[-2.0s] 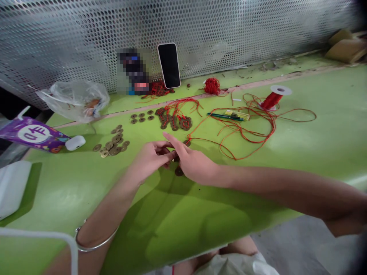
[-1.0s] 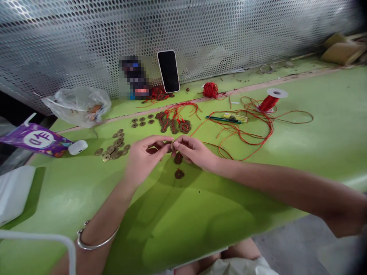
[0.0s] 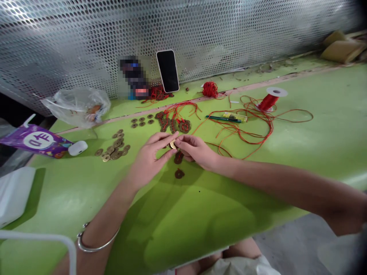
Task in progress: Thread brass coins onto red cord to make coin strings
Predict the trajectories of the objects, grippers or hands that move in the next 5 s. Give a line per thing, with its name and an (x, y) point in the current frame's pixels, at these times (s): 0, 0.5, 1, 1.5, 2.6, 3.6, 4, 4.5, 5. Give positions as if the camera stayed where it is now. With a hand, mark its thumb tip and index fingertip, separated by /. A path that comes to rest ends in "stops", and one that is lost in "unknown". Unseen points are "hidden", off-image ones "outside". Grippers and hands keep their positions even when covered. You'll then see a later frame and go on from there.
brass coin: (179, 174) (179, 174) (179, 173) (174, 164) hidden hidden hidden hidden hidden
left hand: (176, 149)/(181, 134) (179, 149)/(182, 136) (179, 174)/(176, 167) (176, 165)/(175, 166) (172, 152)/(177, 144) (172, 151)/(176, 142) (172, 151)/(174, 143) (172, 151)/(175, 143) (172, 152)/(173, 146)
right hand: (173, 141)/(177, 146) (172, 143)/(175, 148) (174, 138)/(182, 143) (174, 140)/(179, 145) (170, 152)/(176, 151) (173, 146)/(167, 151) (174, 146)/(169, 151) (174, 148)/(170, 153) (173, 149)/(168, 156)

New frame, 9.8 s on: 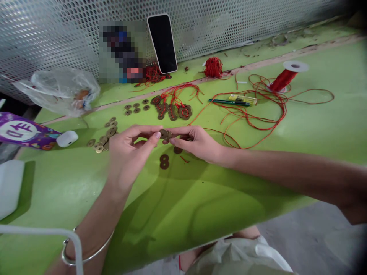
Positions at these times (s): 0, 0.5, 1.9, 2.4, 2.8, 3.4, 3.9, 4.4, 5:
small stack of brass coins: (166, 134) (167, 135) (168, 133) (168, 133) (170, 133) (169, 135) (171, 135) stops
left hand: (163, 134)/(162, 128) (165, 135)/(165, 128) (169, 141)/(176, 125) (168, 140)/(174, 125) (169, 140)/(177, 125) (171, 141)/(176, 128) (157, 142)/(158, 140) (171, 142)/(175, 136) (157, 132)/(153, 128)
right hand: (170, 141)/(159, 135) (169, 142)/(158, 136) (170, 136)/(162, 134) (172, 129)/(168, 133) (172, 129)/(172, 135) (173, 131)/(170, 135) (170, 134)/(165, 132) (173, 128)/(172, 130) (174, 131)/(170, 132)

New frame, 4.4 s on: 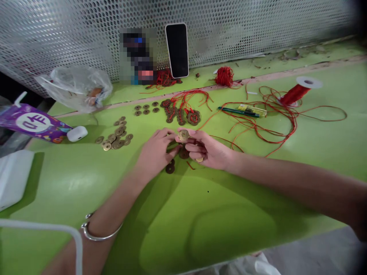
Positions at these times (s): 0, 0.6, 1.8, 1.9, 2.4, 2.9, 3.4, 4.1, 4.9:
small stack of brass coins: (183, 135) (182, 137) (180, 140) (180, 141) (180, 144) (179, 143) (179, 143) (181, 138) (182, 138)
left hand: (179, 146)/(182, 140) (168, 136)/(164, 131) (176, 145)/(180, 146) (177, 145)/(178, 145) (177, 146)/(181, 136) (176, 147)/(180, 136) (178, 149)/(181, 138) (172, 159)/(170, 155) (172, 172)/(173, 168)
right hand: (185, 133)/(183, 135) (185, 136)/(180, 136) (182, 140)/(176, 143) (182, 140)/(176, 145) (182, 138)/(180, 149) (183, 138)/(183, 147) (183, 139)/(180, 148) (184, 134)/(181, 141) (183, 134)/(180, 143)

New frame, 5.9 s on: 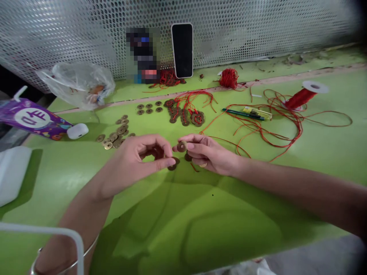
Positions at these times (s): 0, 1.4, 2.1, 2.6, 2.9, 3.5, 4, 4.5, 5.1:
small stack of brass coins: (182, 146) (184, 151) (185, 154) (186, 144) (185, 144) (183, 150) (184, 148) (183, 152) (181, 154)
brass coin: (171, 167) (171, 167) (171, 167) (171, 167) (171, 165) (179, 150) hidden hidden hidden
left hand: (176, 160)/(172, 159) (186, 159)/(188, 147) (188, 161)/(191, 152) (172, 167)/(173, 162) (173, 167)/(173, 164) (171, 153)/(173, 156) (184, 157)/(184, 159) (180, 157)/(181, 158) (182, 156)/(183, 148)
right hand: (185, 148)/(179, 143) (191, 153)/(182, 154) (190, 152)/(184, 156) (189, 142)/(186, 150) (190, 141)/(186, 148) (187, 148)/(178, 148) (187, 147)/(179, 148) (185, 152)/(177, 153) (185, 153)/(181, 157)

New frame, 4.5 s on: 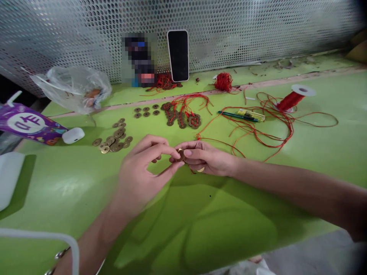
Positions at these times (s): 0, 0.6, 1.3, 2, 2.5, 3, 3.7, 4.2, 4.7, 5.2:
small stack of brass coins: (181, 154) (178, 156) (152, 131) (135, 119) (137, 120) stops
few loose brass coins: (201, 169) (200, 170) hidden hidden hidden hidden (193, 157) (194, 157) (193, 155) (196, 155)
left hand: (178, 159)/(179, 160) (179, 158)/(181, 150) (156, 133)/(155, 125) (143, 118)/(136, 121) (144, 114)/(136, 121) (199, 160)/(200, 152) (194, 163)/(194, 152) (192, 162)/(198, 154) (191, 161)/(195, 156) (178, 148)/(187, 143)
right hand: (182, 154)/(174, 155) (183, 155)/(178, 159) (178, 146)/(170, 147) (177, 142)/(171, 145) (180, 139)/(173, 141) (189, 130)/(180, 135) (192, 128)/(177, 134) (194, 127)/(179, 134) (195, 125)/(181, 132) (185, 136)/(180, 135)

